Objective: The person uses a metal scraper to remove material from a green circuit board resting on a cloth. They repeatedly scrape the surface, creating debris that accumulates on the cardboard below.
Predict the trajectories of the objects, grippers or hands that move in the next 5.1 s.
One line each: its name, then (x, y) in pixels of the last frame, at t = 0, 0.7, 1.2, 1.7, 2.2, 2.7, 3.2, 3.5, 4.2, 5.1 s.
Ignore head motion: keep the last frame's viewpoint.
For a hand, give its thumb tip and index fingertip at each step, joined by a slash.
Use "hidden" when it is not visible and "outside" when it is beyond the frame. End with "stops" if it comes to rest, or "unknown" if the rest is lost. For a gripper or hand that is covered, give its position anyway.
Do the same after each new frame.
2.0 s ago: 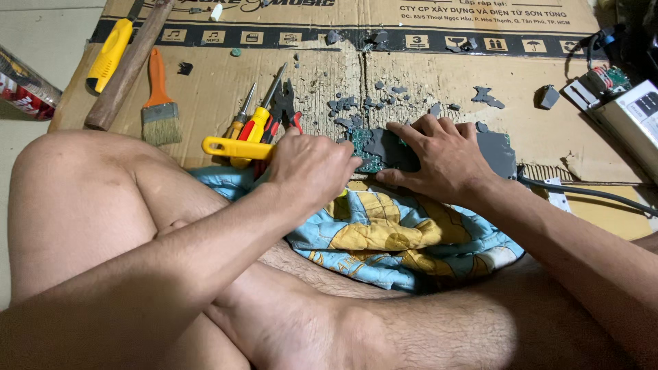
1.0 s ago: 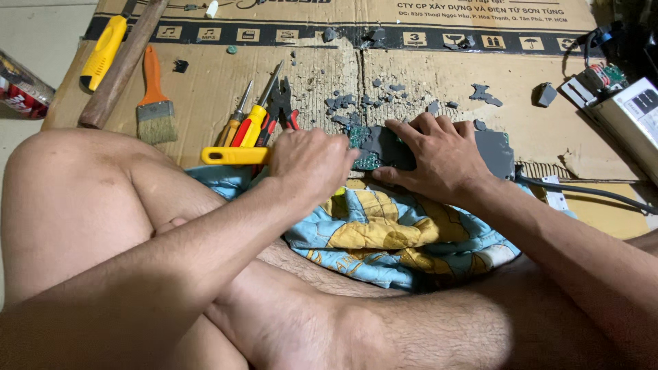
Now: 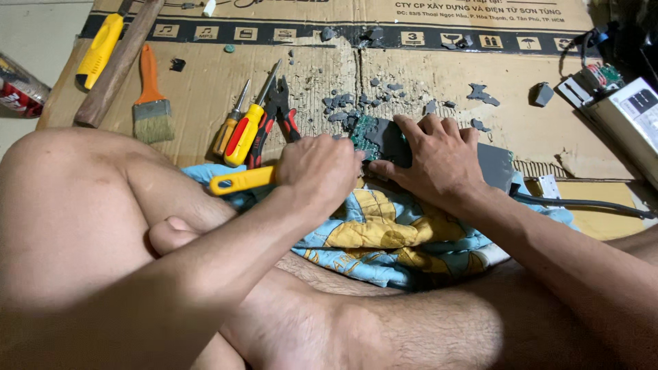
yellow-handled metal scraper knife: (262, 177) (252, 177) (241, 174) (232, 160) (234, 159) (241, 161) (245, 159) (264, 84) (246, 162) (253, 167)
green circuit board with gray coating: (409, 148) (410, 148) (410, 146) (411, 159) stops
left hand: (354, 155)/(339, 170) (345, 149)/(329, 156) (336, 149)/(318, 165) (332, 154)/(319, 159) (335, 155)/(320, 160) (337, 157)/(325, 157) (342, 149)/(323, 159) (347, 149)/(318, 141) (343, 163)/(327, 164) (339, 165)/(329, 162)
right hand: (370, 166)/(398, 118) (367, 162)/(400, 119) (371, 157)/(404, 117) (376, 190)/(387, 130) (380, 196)/(385, 133) (380, 198)/(381, 136) (377, 195)/(383, 133) (379, 195)/(383, 135) (373, 192)/(384, 135) (373, 193)/(385, 134)

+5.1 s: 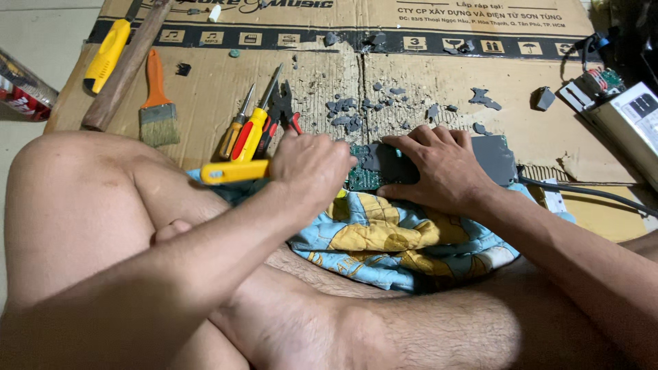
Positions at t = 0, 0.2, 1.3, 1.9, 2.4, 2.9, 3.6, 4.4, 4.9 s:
left hand: (341, 167)/(331, 165) (339, 173)/(325, 168) (340, 156)/(323, 162) (348, 164)/(337, 161) (349, 163)/(336, 161) (349, 162)/(333, 166) (337, 170)/(337, 167) (336, 152)/(325, 151) (334, 156)/(332, 153)

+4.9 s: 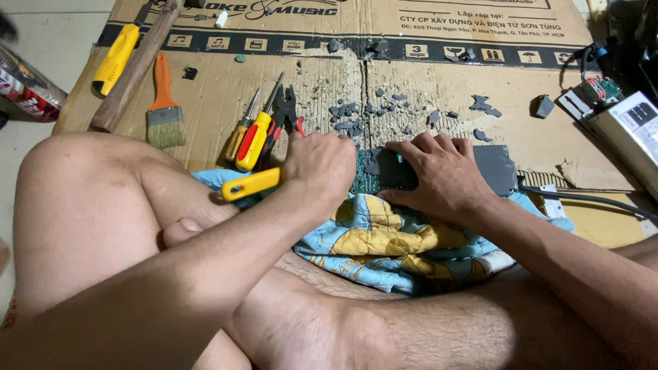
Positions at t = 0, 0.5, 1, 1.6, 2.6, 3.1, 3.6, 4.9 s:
yellow-handled metal scraper knife: (268, 179) (265, 184) (270, 179) hidden (265, 176) (261, 179) (272, 102) (259, 113)
left hand: (338, 160)/(336, 157) (334, 168)/(334, 162) (359, 156)/(345, 163) (355, 152)/(345, 161) (341, 166)/(340, 167) (342, 171)/(340, 173) (349, 151)/(335, 149) (343, 154)/(334, 150)

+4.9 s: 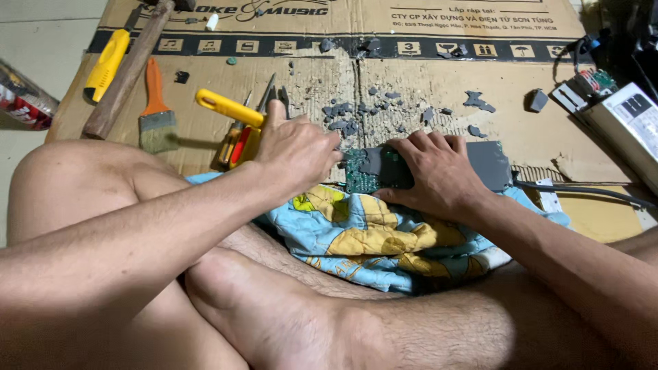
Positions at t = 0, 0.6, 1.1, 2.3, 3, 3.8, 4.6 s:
yellow-handled metal scraper knife: (250, 116) (279, 94) (263, 108) (261, 109) (260, 105) (241, 135) (241, 132)
left hand: (336, 154)/(327, 151) (355, 152)/(329, 151) (349, 154)/(327, 147) (348, 153)/(327, 144) (346, 157)/(314, 159) (338, 152)/(321, 157) (344, 151)/(327, 154)

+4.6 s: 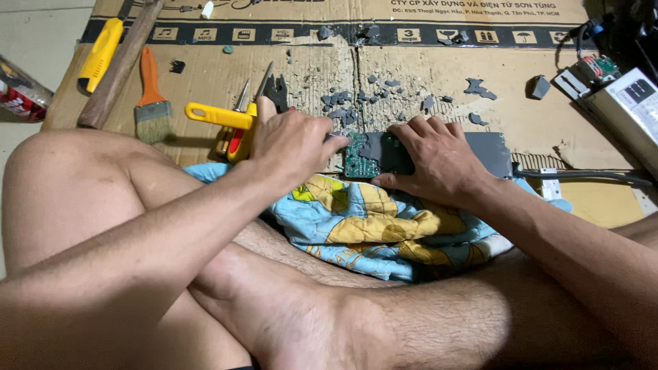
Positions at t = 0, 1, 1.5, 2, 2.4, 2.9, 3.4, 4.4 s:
yellow-handled metal scraper knife: (239, 120) (246, 113) (245, 104) (244, 109) (252, 108) (233, 116) (238, 123) (244, 122)
left hand: (343, 139)/(326, 143) (343, 143)/(321, 141) (344, 134)/(322, 129) (346, 139)/(322, 136) (349, 148)/(328, 143) (331, 131)/(316, 133) (336, 137)/(321, 136) (341, 148)/(322, 146)

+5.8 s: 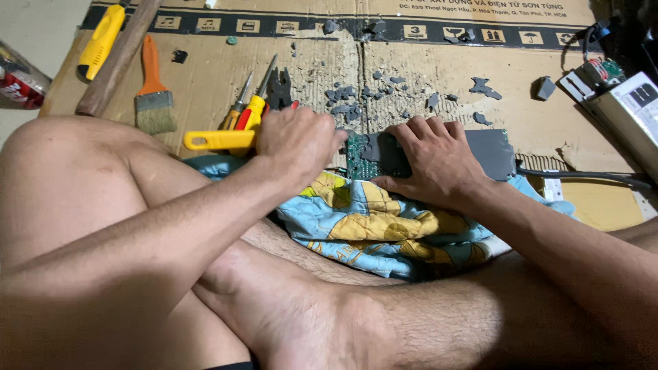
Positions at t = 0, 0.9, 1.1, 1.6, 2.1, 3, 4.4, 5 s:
yellow-handled metal scraper knife: (242, 139) (240, 145) (240, 147) (244, 144) (248, 146) (251, 148) (301, 119) (283, 138)
green circuit board with gray coating: (408, 154) (408, 155) (407, 155) (407, 155) (407, 155) (409, 155) (415, 141) (399, 131)
left hand: (339, 136)/(320, 142) (339, 133)/(318, 141) (339, 137)/(317, 143) (342, 137)/(324, 140) (349, 144)/(330, 147) (351, 143)/(329, 149) (303, 113)/(294, 109) (239, 100)/(225, 99)
right hand: (372, 186)/(390, 132) (372, 184)/(390, 132) (372, 185)/(389, 133) (371, 186)/(391, 132) (373, 186)/(390, 132) (373, 185)/(390, 131) (412, 185)/(425, 112) (414, 156)/(401, 104)

